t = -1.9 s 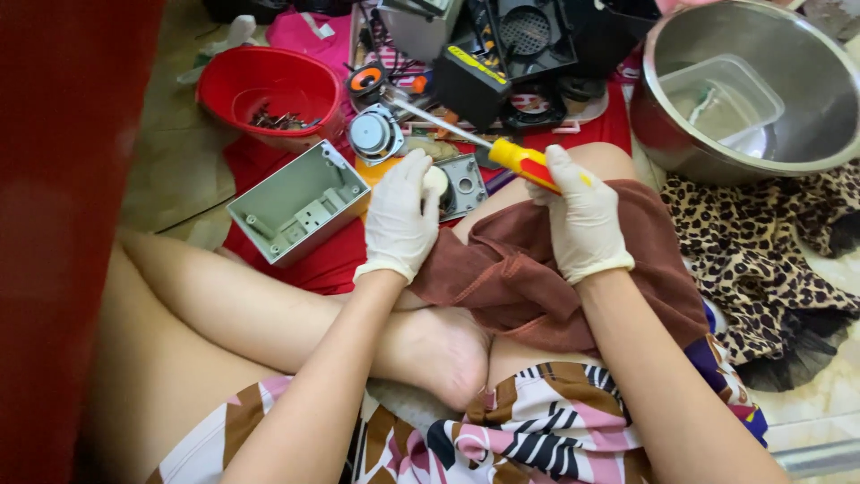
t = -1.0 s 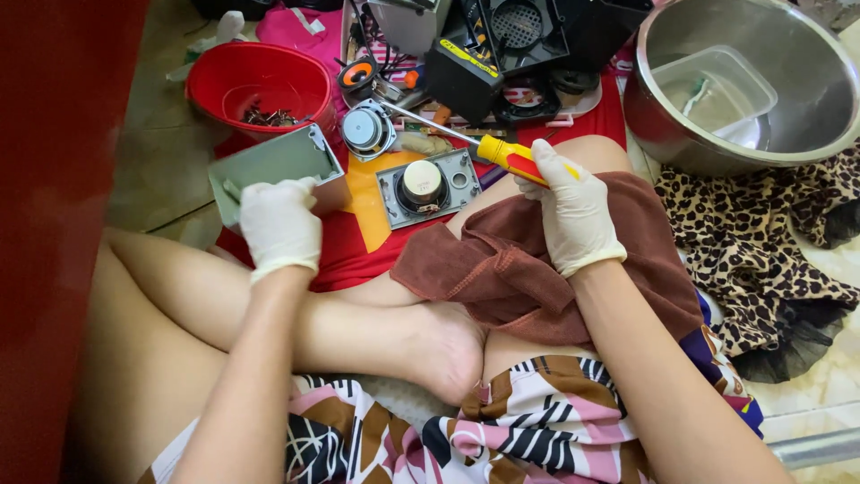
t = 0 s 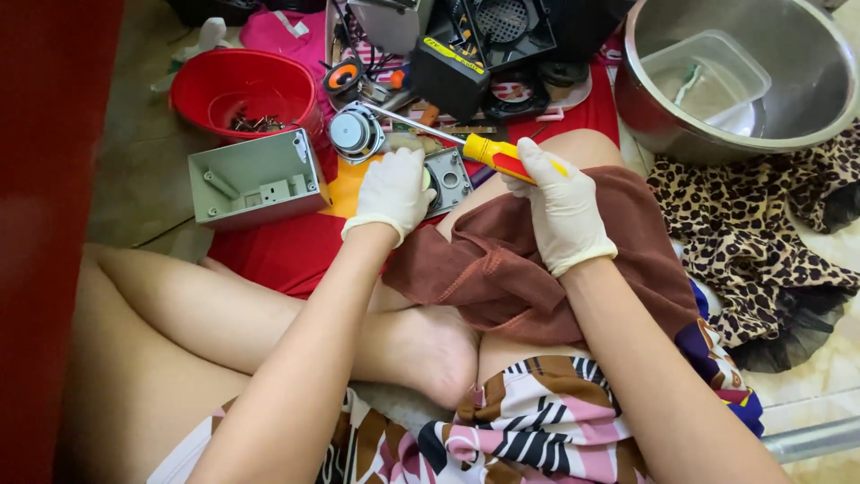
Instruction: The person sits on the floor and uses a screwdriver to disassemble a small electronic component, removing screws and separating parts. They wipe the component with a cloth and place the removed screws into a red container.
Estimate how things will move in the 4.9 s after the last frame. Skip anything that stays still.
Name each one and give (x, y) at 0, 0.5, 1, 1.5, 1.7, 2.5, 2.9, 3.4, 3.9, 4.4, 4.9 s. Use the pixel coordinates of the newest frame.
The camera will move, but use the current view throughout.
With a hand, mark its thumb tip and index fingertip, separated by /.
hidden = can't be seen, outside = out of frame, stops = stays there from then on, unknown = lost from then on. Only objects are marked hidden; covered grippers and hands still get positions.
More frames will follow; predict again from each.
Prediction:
yellow and red screwdriver: (485, 151) (480, 151) (470, 156) (473, 158) (486, 127) (458, 190) (456, 191) (447, 192) (417, 177) (412, 185) (420, 190)
grey panel with speaker driver: (423, 187) (412, 195) (384, 209) (378, 208) (376, 211) (379, 215) (379, 214) (379, 214) (381, 218) (376, 213) (373, 220)
left hand: (432, 196)/(416, 166) (413, 213)/(396, 173) (395, 223)/(375, 191) (395, 222)/(366, 170) (385, 227)/(355, 183) (376, 224)/(356, 190) (376, 225)/(356, 191) (376, 225)/(356, 192) (377, 230)/(359, 197) (389, 228)/(355, 184) (450, 197)/(425, 176)
right hand: (522, 141)/(519, 150) (519, 141)/(516, 150) (508, 146)/(516, 157) (516, 137)/(525, 155) (531, 97)/(522, 123) (469, 155)/(486, 164) (462, 156)/(482, 162) (451, 158)/(469, 168) (406, 192)/(420, 170) (425, 200)/(389, 168) (405, 213)/(381, 172)

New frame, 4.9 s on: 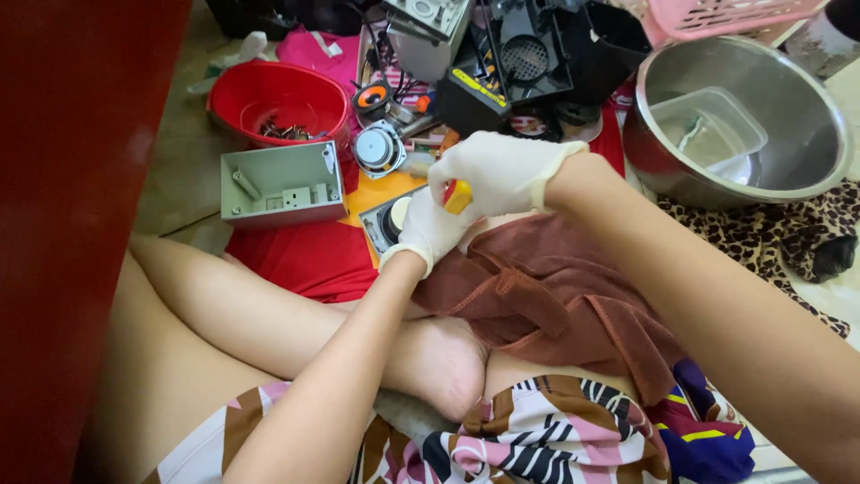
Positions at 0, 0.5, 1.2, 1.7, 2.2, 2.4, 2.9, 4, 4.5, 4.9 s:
yellow and red screwdriver: (457, 202) (457, 196) (462, 186) (468, 186) (468, 194) (468, 182) (471, 196) (465, 177) (462, 195) (456, 191)
left hand: (481, 211)/(457, 190) (478, 192)/(465, 186) (472, 190)/(463, 189) (479, 197)/(472, 190) (492, 196)/(479, 195) (484, 196)/(475, 195) (485, 199)/(478, 203) (479, 173)/(472, 186) (482, 190)/(473, 191) (480, 202)/(465, 191)
right hand: (450, 221)/(428, 182) (432, 180)/(466, 172) (455, 202)/(452, 179) (463, 197)/(474, 165) (454, 188)/(494, 165) (463, 198)/(489, 173) (469, 185)/(500, 173) (472, 188)/(486, 171) (460, 185)/(488, 158) (453, 177)/(454, 153)

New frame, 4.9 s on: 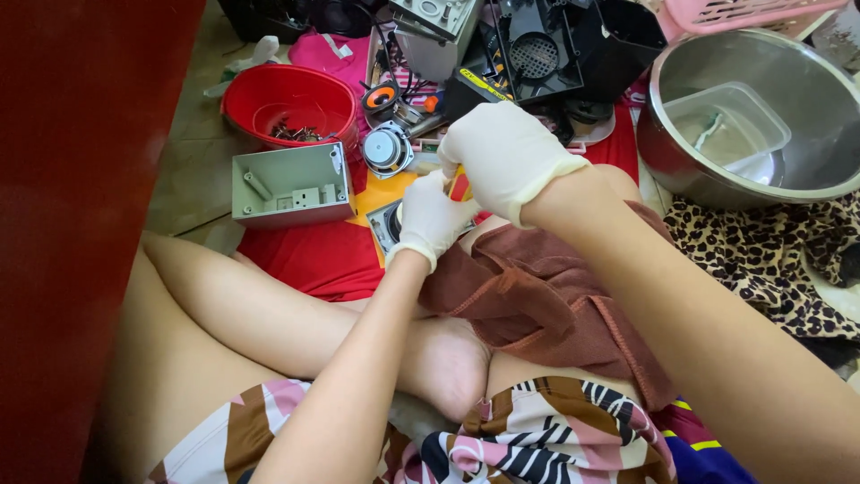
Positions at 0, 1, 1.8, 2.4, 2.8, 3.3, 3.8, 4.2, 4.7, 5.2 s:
yellow and red screwdriver: (458, 190) (462, 184) (464, 181) (455, 182) (450, 195) (453, 201) (458, 203) (455, 210) (452, 212) (355, 187)
left hand: (484, 200)/(468, 190) (485, 201)/(474, 186) (486, 194)/(481, 191) (478, 196)/(466, 194) (464, 202)/(460, 204) (469, 201)/(468, 202) (471, 213)/(472, 213) (469, 218)/(466, 216) (486, 220)/(452, 183) (391, 181)/(378, 172)
right hand: (453, 175)/(455, 151) (459, 192)/(453, 158) (457, 168)/(463, 135) (446, 176)/(457, 144) (425, 174)/(455, 148) (432, 187)/(455, 162) (442, 195)/(455, 160) (443, 188)/(474, 165) (459, 213)/(453, 216) (435, 176)/(428, 170)

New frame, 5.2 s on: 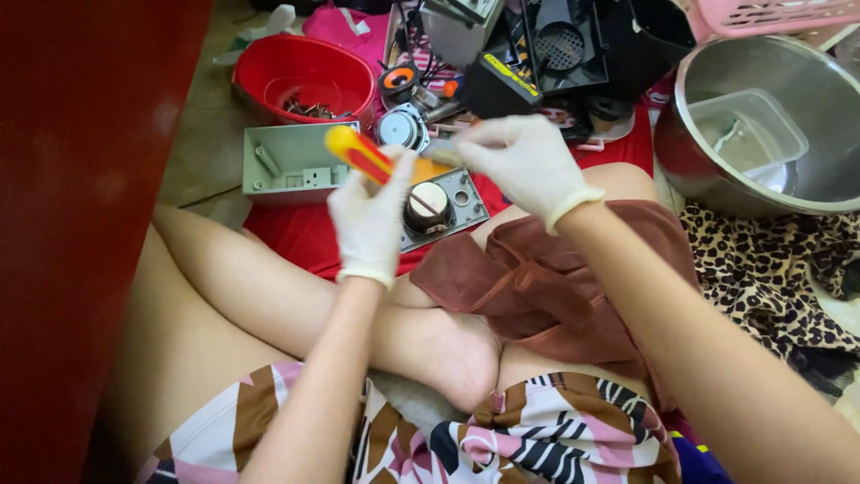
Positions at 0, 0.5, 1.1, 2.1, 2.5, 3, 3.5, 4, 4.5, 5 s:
yellow and red screwdriver: (376, 165) (296, 192) (319, 195) (321, 199) (344, 197) (427, 197) (502, 164) (498, 168) (452, 140) (439, 132)
left hand: (414, 161)/(400, 151) (331, 182)/(315, 171) (352, 190)/(336, 176) (344, 198)/(332, 185) (367, 197)/(350, 183) (407, 222)/(355, 165) (375, 203)/(359, 177) (377, 204)/(364, 179) (376, 221)/(371, 194) (409, 144)/(420, 134)
right hand: (460, 158)/(453, 151) (455, 226)/(461, 220) (452, 222)/(457, 215) (355, 63)/(359, 49) (373, 136)/(372, 139) (426, 179)/(442, 184) (523, 133)/(540, 148) (515, 139)/(534, 153) (446, 119)/(465, 136) (428, 89)/(454, 84)

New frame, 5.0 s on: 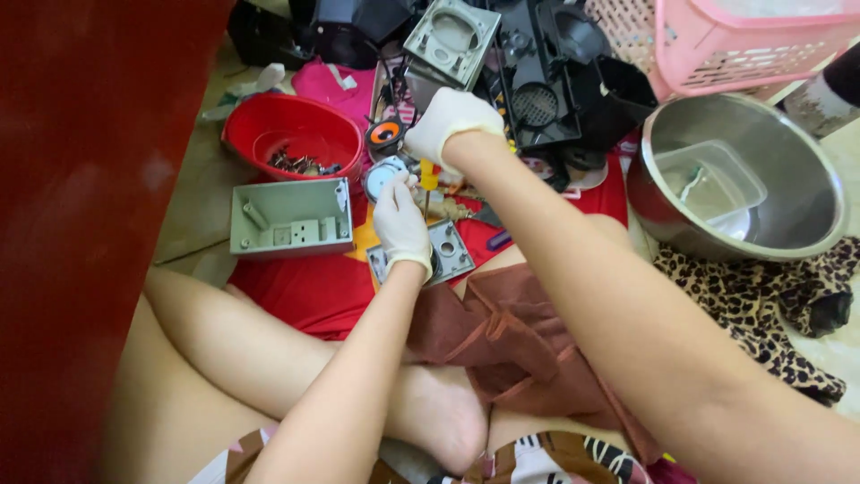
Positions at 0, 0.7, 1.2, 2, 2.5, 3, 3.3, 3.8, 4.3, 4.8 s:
yellow and red screwdriver: (429, 176) (431, 181) (436, 184) (429, 177) (433, 178) (441, 171) (448, 177) (436, 180) (434, 185) (438, 175)
left hand: (398, 186)/(408, 175) (398, 183)/(431, 190) (400, 161)/(417, 166) (406, 163)/(428, 166) (430, 155)/(448, 171) (416, 161)/(438, 155) (410, 147)/(434, 151) (434, 153)/(450, 163) (432, 141)/(442, 153) (421, 142)/(434, 148)
right hand: (420, 138)/(443, 132) (432, 180)/(428, 162) (455, 182)/(423, 175) (407, 155)/(449, 152) (454, 177)/(430, 151) (426, 122)/(472, 127) (473, 152)/(449, 148) (405, 154)/(454, 134) (431, 178)/(428, 158) (422, 128)/(457, 119)

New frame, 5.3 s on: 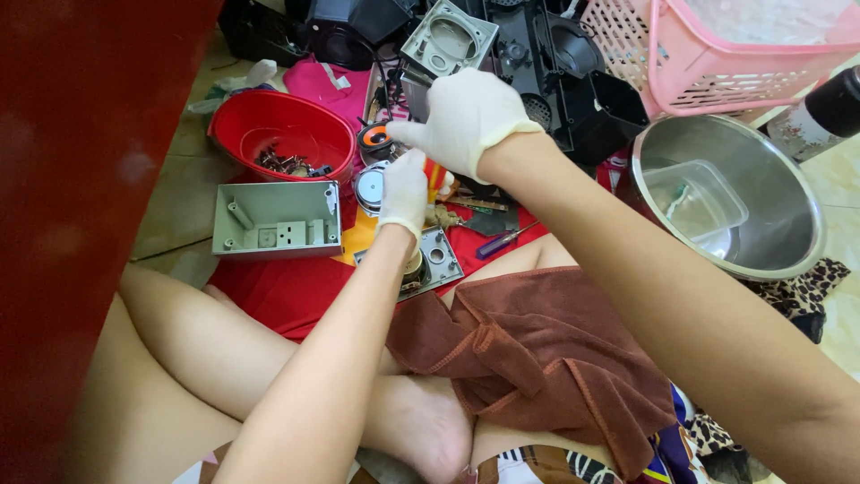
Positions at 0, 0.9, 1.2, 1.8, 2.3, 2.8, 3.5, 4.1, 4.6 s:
yellow and red screwdriver: (433, 184) (424, 188) (329, 164) (290, 290) (290, 295) (292, 292) stops
left hand: (420, 155)/(440, 165) (398, 148)/(427, 162) (301, 141)/(345, 130) (283, 258)/(316, 242) (283, 266)/(288, 274) (288, 265)/(313, 246) stops
right hand: (395, 135)/(450, 130) (415, 167)/(429, 148) (443, 160)/(439, 159) (421, 236)/(418, 231) (420, 238)/(424, 236) (421, 235)/(419, 231) (420, 233)/(425, 230) (426, 236)/(425, 235) (400, 188)/(407, 191)

